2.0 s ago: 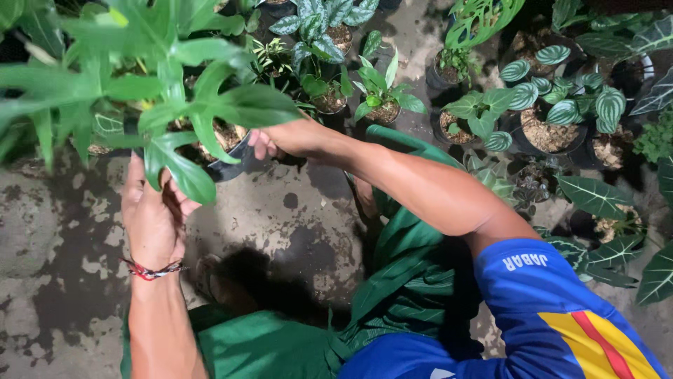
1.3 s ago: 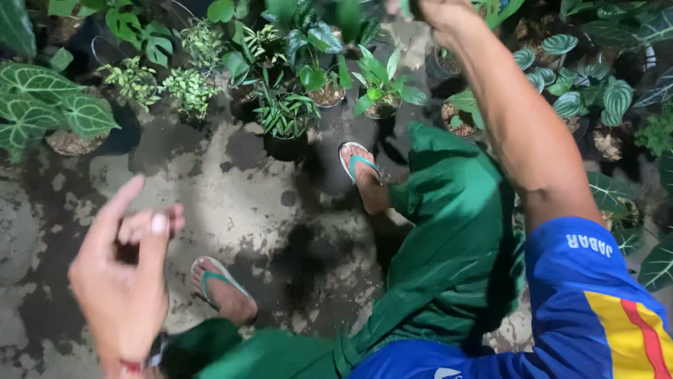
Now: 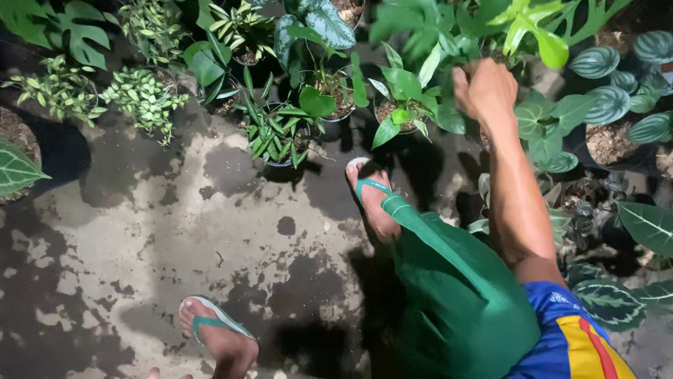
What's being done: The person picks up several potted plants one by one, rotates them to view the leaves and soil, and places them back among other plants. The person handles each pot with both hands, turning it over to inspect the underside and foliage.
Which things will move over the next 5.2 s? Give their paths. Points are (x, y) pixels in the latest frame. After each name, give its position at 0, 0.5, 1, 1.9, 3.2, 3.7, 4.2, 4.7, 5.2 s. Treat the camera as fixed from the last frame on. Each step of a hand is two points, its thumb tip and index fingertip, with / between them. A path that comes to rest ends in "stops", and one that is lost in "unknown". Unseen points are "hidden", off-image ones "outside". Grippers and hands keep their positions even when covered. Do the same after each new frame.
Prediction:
potted plant with silver-mottled leaves: (327, 20) (327, 20) (331, 9) (81, 118) outside outside (40, 190) (96, 127) (103, 143)
left hand: (214, 365)/(208, 333) (219, 367)/(214, 339) (227, 373)/(226, 348) outside/(82, 335) (103, 322)/(95, 283) (69, 367)/(68, 313) (98, 322)/(107, 265) (183, 258)/(209, 218) (165, 243)/(168, 213)
right hand: (452, 70)/(461, 86) (358, 18)/(355, 35) (353, 21)/(348, 38) (194, 98)/(179, 117) (235, 252)/(226, 211) (269, 207)/(262, 211) (245, 345)/outside outside outside

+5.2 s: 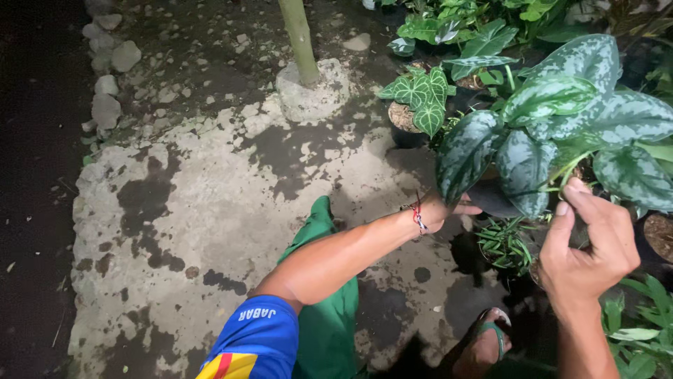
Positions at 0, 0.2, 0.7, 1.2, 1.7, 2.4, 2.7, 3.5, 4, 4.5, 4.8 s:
potted plant with silver-mottled leaves: (547, 142) (544, 140) (549, 150) (527, 153) (521, 153) (536, 155) (536, 150) (524, 151) (534, 151) (509, 147) (506, 149)
left hand: (466, 183)/(477, 179) (467, 182)/(479, 177) (462, 213)/(472, 202) (462, 171)/(475, 190) (443, 188)/(455, 188) (461, 190)/(466, 183) (458, 187)/(463, 187) (450, 193)/(463, 198) (450, 179)/(463, 175) (451, 171)/(468, 175) (449, 181)/(466, 180)
right hand: (570, 207)/(569, 192) (560, 206)/(564, 192) (606, 208)/(618, 202) (621, 223)/(638, 195) (613, 222)/(619, 218) (569, 225)/(571, 217) (556, 224)/(561, 222) (540, 227)/(564, 219) (508, 231)/(542, 223) (517, 227)/(544, 207) (533, 228)/(555, 207)

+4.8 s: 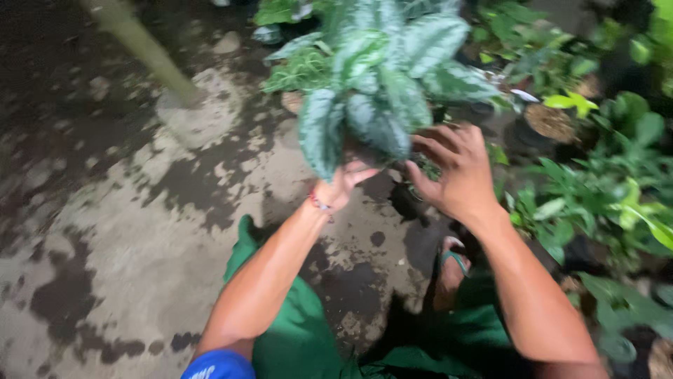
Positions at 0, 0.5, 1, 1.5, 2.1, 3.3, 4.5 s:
potted plant with silver-mottled leaves: (376, 95) (387, 77) (403, 81) (412, 85) (411, 81) (406, 97) (385, 97)
left hand: (342, 147)/(360, 138) (351, 146)/(367, 141) (369, 156)/(370, 137) (376, 155)/(379, 141) (381, 151)/(383, 144) (377, 158)/(382, 149) (357, 159)/(358, 145)
right hand: (413, 162)/(420, 136) (431, 126)/(420, 138) (441, 130)/(428, 140) (447, 130)/(432, 138) (457, 132)/(441, 140) (453, 143)/(438, 150) (441, 126)/(432, 148)

